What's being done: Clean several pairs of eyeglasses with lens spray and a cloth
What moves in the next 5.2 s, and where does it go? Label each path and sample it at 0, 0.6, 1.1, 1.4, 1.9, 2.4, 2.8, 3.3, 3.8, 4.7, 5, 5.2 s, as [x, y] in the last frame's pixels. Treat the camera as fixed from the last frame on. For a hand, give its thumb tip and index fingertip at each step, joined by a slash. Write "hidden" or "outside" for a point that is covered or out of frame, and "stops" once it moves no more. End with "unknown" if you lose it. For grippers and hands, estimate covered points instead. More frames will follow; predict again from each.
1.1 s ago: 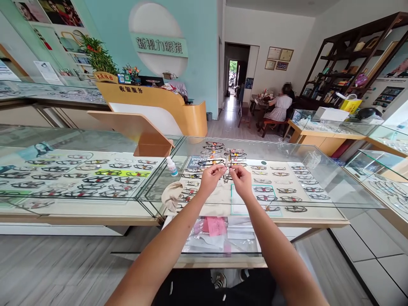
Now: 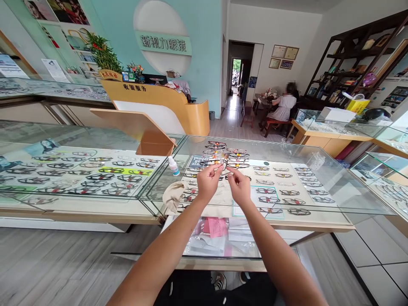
clear pinkish eyeglasses with dark temples: [226, 167] [232, 165] [231, 168] [231, 169] [236, 167] [235, 169] [237, 162] [231, 166] [220, 171] [231, 171] [225, 172] [223, 173]
small white lens spray bottle: [173, 167] [173, 167] [173, 167] [173, 167] [171, 165] [174, 164] [181, 160] [205, 171] [213, 172] [222, 178] [216, 173] [214, 173]
left hand: [222, 167]/[221, 166] [226, 170]/[227, 169] [227, 170]/[228, 169] [229, 171]/[230, 171] [183, 162]/[168, 157] [182, 164]/[172, 161] [190, 157]/[185, 156] [200, 155]/[208, 175] [215, 163]/[217, 176] [227, 172]/[221, 185] [218, 165]/[217, 179] [215, 164]/[215, 176]
right hand: [230, 174]/[226, 170] [240, 171]/[245, 158] [226, 177]/[227, 166] [228, 175]/[228, 168] [229, 175]/[228, 169] [229, 175]/[227, 170] [235, 172]/[230, 168] [231, 172]/[226, 172] [222, 178]/[215, 179] [234, 168]/[228, 169] [229, 172]/[223, 175] [225, 175]/[219, 178]

